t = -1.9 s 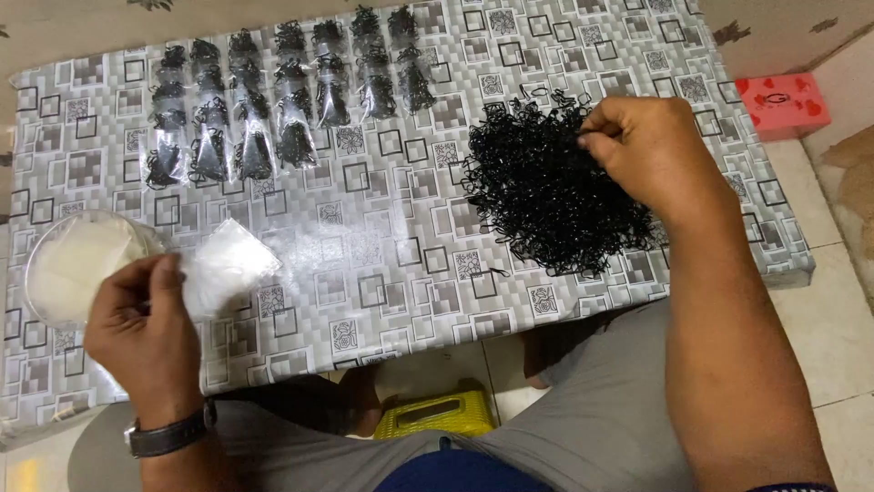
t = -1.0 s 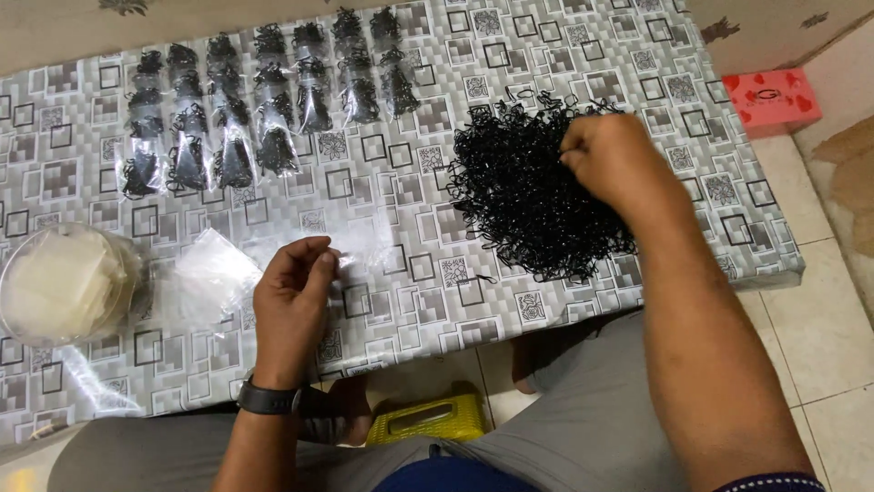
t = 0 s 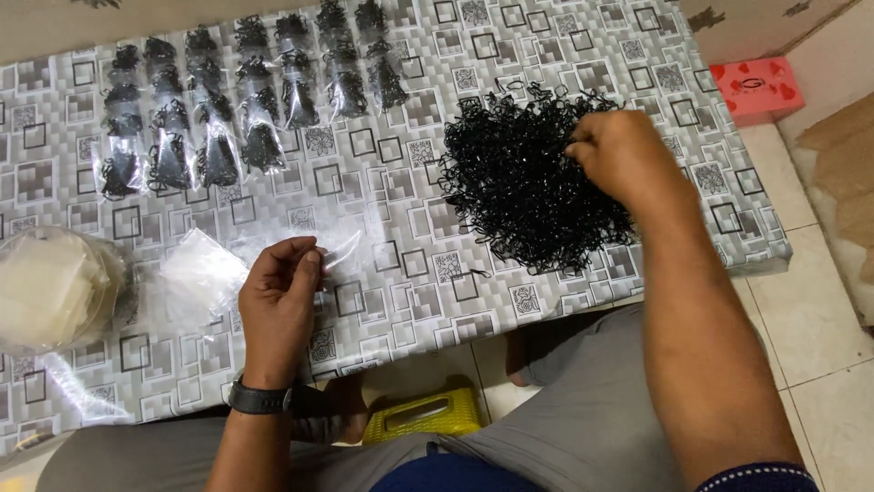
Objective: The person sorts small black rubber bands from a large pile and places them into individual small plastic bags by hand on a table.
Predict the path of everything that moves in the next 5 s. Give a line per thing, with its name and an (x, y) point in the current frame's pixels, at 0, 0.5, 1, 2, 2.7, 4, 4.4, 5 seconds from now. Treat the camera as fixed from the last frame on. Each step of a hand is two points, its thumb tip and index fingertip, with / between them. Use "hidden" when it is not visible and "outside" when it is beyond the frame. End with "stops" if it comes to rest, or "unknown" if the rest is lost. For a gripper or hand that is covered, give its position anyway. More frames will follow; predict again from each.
small clear plastic bag: (341, 250) (341, 248) (342, 248) (339, 249) (337, 236) (380, 209) stops
left hand: (313, 258)/(313, 243) (313, 256)/(313, 243) (314, 257)/(314, 243) (309, 256)/(309, 240) (303, 233)/(305, 219) (360, 217)/(350, 195) stops
right hand: (569, 155)/(567, 154) (590, 141)/(600, 146) (561, 208)/(576, 170) (553, 202)/(548, 179) (531, 166)/(527, 158) (530, 133)/(536, 134) (524, 180)/(516, 164) (530, 150)/(518, 148)

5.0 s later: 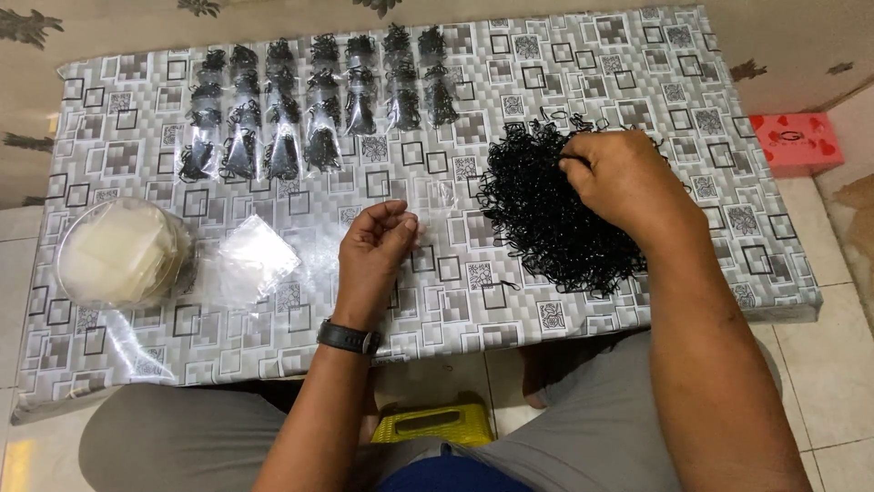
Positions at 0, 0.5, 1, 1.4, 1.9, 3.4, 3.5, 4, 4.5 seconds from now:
small clear plastic bag: (427, 221) (427, 221) (428, 226) (448, 228) (454, 231) (454, 232) (452, 233) (444, 244) (408, 231)
left hand: (410, 224)/(401, 205) (409, 224)/(400, 205) (414, 224)/(407, 204) (430, 218)/(431, 215) (455, 244)/(449, 229) (442, 247)/(432, 207) (453, 254)/(424, 196) (450, 254)/(441, 206) (421, 245)/(391, 202)
right hand: (576, 174)/(563, 171) (554, 195)/(553, 174) (554, 177)/(546, 159) (454, 212)/(451, 204) (464, 216)/(451, 206) (456, 236)/(436, 233) (458, 233)/(433, 235) (447, 262)/(428, 234) (545, 219)/(539, 201)

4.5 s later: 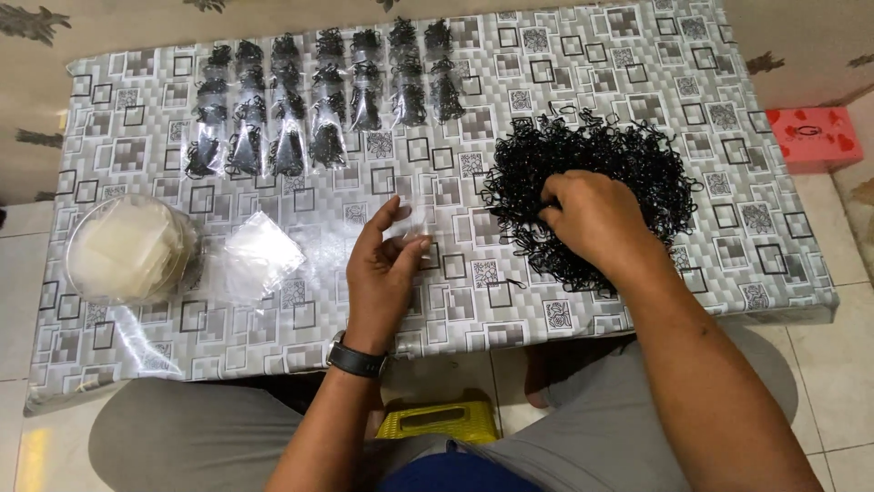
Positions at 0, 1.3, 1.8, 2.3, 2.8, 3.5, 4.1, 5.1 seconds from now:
left hand: (423, 243)/(393, 200) (423, 243)/(397, 204) (425, 245)/(402, 205) (425, 247)/(404, 207) (423, 246)/(402, 207) (424, 247)/(401, 210) (425, 246)/(401, 210) (428, 249)/(408, 210)
right hand: (550, 218)/(544, 200) (594, 174)/(590, 171) (578, 222)/(594, 198) (617, 179)/(598, 174) (590, 160)/(600, 175) (561, 177)/(555, 170) (528, 184)/(525, 157) (613, 186)/(625, 160)

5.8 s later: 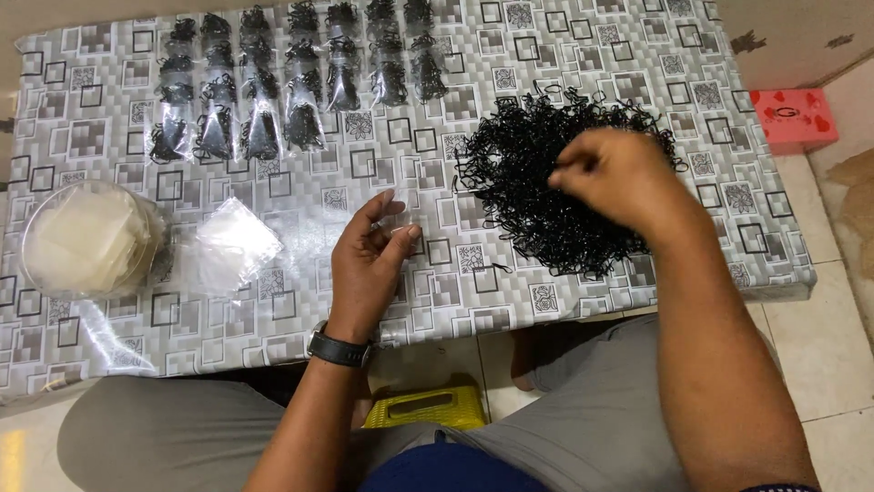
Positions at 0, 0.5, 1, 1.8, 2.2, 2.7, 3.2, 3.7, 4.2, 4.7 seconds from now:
small clear plastic bag: (399, 220) (400, 221) (414, 228) (456, 235) (451, 229) (450, 231) (452, 231) (457, 236) (410, 232) (413, 235)
small bunch of black rubber bands: hidden hidden hidden (479, 201) (467, 237) (464, 239) (464, 231) (455, 244) (407, 232) (412, 236)
left hand: (411, 232)/(388, 194) (413, 233)/(390, 195) (432, 240)/(405, 196) (473, 253)/(448, 203) (463, 248)/(434, 200) (462, 251)/(433, 202) (462, 248)/(435, 200) (472, 257)/(443, 209) (429, 240)/(394, 196) (437, 246)/(403, 200)
right hand: (567, 186)/(563, 169) (536, 227)/(533, 217) (545, 195)/(537, 190) (485, 205)/(474, 198) (515, 189)/(504, 176) (513, 189)/(503, 181) (483, 212)/(473, 215) (479, 208)/(472, 211) (451, 240)/(456, 193) (519, 186)/(518, 171)

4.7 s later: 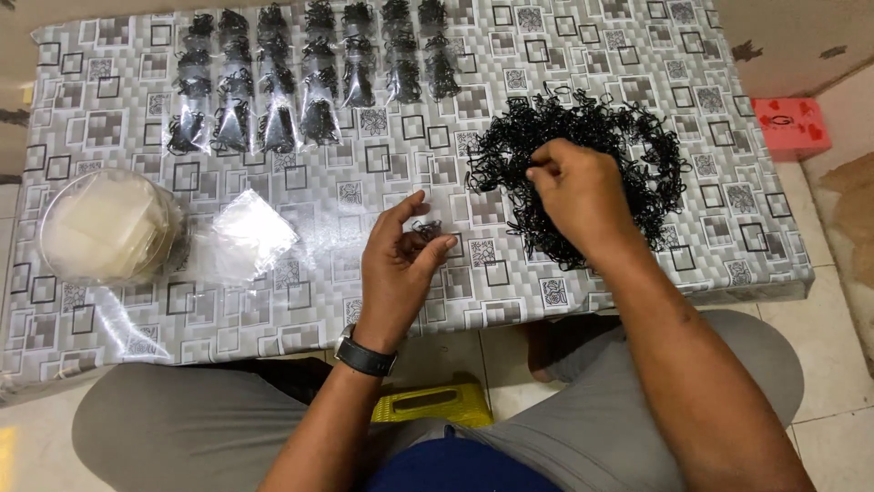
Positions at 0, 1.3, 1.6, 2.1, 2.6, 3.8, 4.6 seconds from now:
small clear plastic bag: (427, 227) (452, 231) (459, 232) (457, 228) (445, 228) (462, 230) (459, 229)
small bunch of black rubber bands: (426, 228) (451, 234) (457, 236) (453, 232) (442, 230) (456, 233) (454, 234)
left hand: (450, 238)/(418, 193) (470, 248)/(440, 201) (478, 251)/(450, 202) (472, 248)/(441, 201) (459, 244)/(429, 202) (477, 250)/(448, 203) (475, 248)/(444, 199)
right hand: (528, 182)/(528, 168) (557, 182)/(554, 175) (512, 190)/(505, 177) (489, 192)/(477, 196) (539, 205)/(549, 177) (486, 203)/(479, 199) (487, 196)/(478, 194)

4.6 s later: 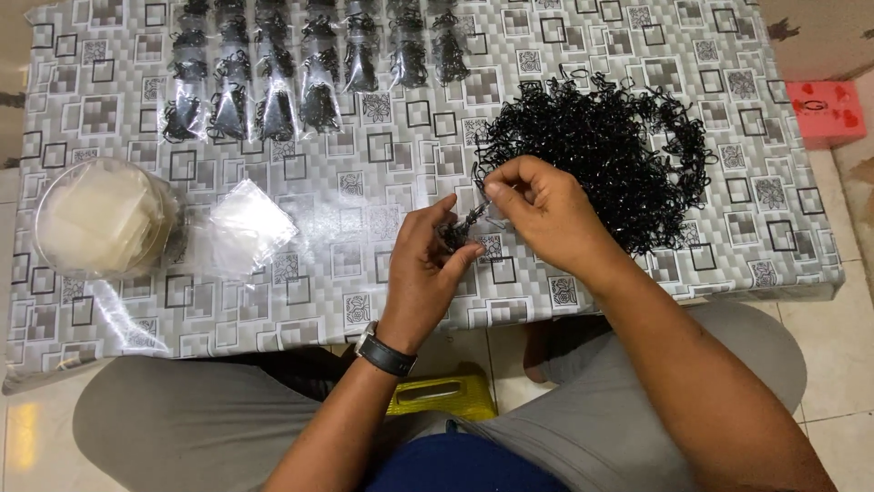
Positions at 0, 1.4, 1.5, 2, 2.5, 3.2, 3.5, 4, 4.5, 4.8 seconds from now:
small clear plastic bag: (464, 225) (469, 230) (474, 229) (469, 228) (464, 229) (468, 227) (463, 221) (490, 199) stops
small bunch of black rubber bands: (459, 231) (464, 234) (467, 233) (463, 231) (460, 231) (460, 224) (457, 220) (480, 200) stops
left hand: (481, 246)/(449, 194) (484, 252)/(457, 198) (485, 251)/(458, 199) (480, 248)/(450, 196) (477, 246)/(446, 194) (461, 237)/(456, 218) (465, 238)/(453, 209) (489, 217)/(482, 187) stops
right hand: (494, 192)/(485, 190) (482, 197)/(478, 191) (492, 188)/(484, 182) (490, 192)/(480, 200) (485, 212)/(479, 208) (559, 184)/(557, 171) (553, 176)/(550, 171) (541, 157)/(537, 147) (526, 168)/(511, 165) (515, 189)/(505, 182)

